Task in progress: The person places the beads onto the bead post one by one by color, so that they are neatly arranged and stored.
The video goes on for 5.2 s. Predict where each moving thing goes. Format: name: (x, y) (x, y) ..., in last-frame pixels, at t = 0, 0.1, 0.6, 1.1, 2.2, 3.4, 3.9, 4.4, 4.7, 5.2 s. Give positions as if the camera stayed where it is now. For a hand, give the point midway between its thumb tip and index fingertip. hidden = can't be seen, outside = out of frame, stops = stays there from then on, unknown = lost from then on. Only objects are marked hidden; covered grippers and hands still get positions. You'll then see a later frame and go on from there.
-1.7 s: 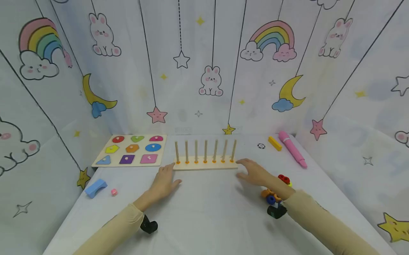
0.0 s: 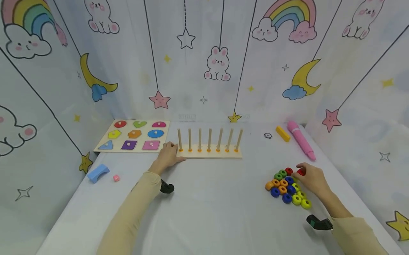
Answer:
red bead: (301, 171) (303, 169) (273, 155) (219, 130) (179, 131) (181, 149) stops
red bead: (289, 171) (289, 171) (289, 171) (289, 171) (289, 171) (288, 170) (285, 161) (242, 130) (210, 125) (180, 128)
right hand: (297, 172) (297, 169) (272, 156) (219, 131) (177, 129) (289, 168) (286, 160) (243, 128) (210, 123) (178, 126)

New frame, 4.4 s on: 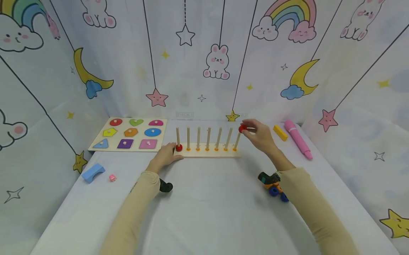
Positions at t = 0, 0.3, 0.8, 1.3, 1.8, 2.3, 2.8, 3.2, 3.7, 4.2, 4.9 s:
red bead: (242, 129) (209, 124) (178, 127) (179, 145) stops
green bead: (281, 172) (281, 172) (281, 172) (281, 172) (281, 172) (280, 172) (280, 172) (274, 165) (240, 132) (198, 126) (189, 148)
right hand: (243, 127) (209, 122) (177, 125) (177, 124) (219, 141) (276, 164) (281, 172) (276, 162) (241, 130) (199, 122) (192, 123)

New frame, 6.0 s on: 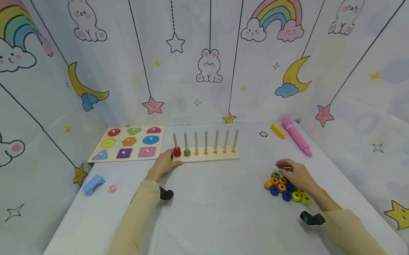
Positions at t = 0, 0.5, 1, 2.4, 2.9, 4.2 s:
green bead: (275, 175) (273, 175) (271, 173) (190, 131) (185, 137) (186, 149)
orange bead: (268, 185) (268, 185) (268, 185) hidden hidden (259, 189)
right hand: (280, 167) (278, 175) (275, 172) (189, 127) (184, 127) (262, 186)

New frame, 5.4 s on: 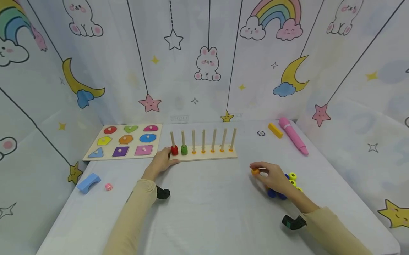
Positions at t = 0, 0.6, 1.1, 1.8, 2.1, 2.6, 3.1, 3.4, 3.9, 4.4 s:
orange bead: (255, 171) (209, 134) (193, 129) (194, 150) stops
orange bead: (269, 183) (269, 183) (269, 183) (269, 183) (269, 183) (268, 184) (268, 185) (262, 176) (227, 143) (199, 128)
right hand: (253, 171) (208, 134) (191, 129) (220, 129) (254, 146) (265, 183) (267, 184) (262, 175) (228, 142) (199, 124)

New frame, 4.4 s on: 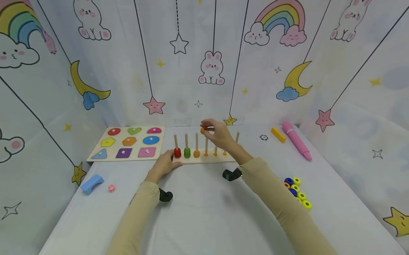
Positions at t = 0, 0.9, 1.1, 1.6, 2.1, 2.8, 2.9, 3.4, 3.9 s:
orange bead: (287, 185) (287, 185) (287, 185) (287, 185) (287, 185) (284, 182) (283, 181) (245, 154) (197, 127)
right hand: (203, 127) (200, 128) (199, 130) (209, 131) (265, 154) (284, 183) (283, 182) (245, 155) (198, 127)

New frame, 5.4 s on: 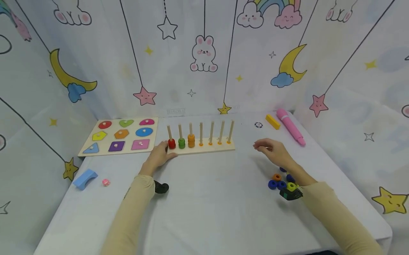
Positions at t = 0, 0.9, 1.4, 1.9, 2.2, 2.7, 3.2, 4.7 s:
orange bead: (277, 178) (276, 178) (271, 173) (243, 151) (220, 136) (192, 123) (190, 134) (190, 134)
right hand: (258, 146) (276, 177) (272, 172) (243, 150) (220, 135) (191, 122) (194, 120) (283, 168)

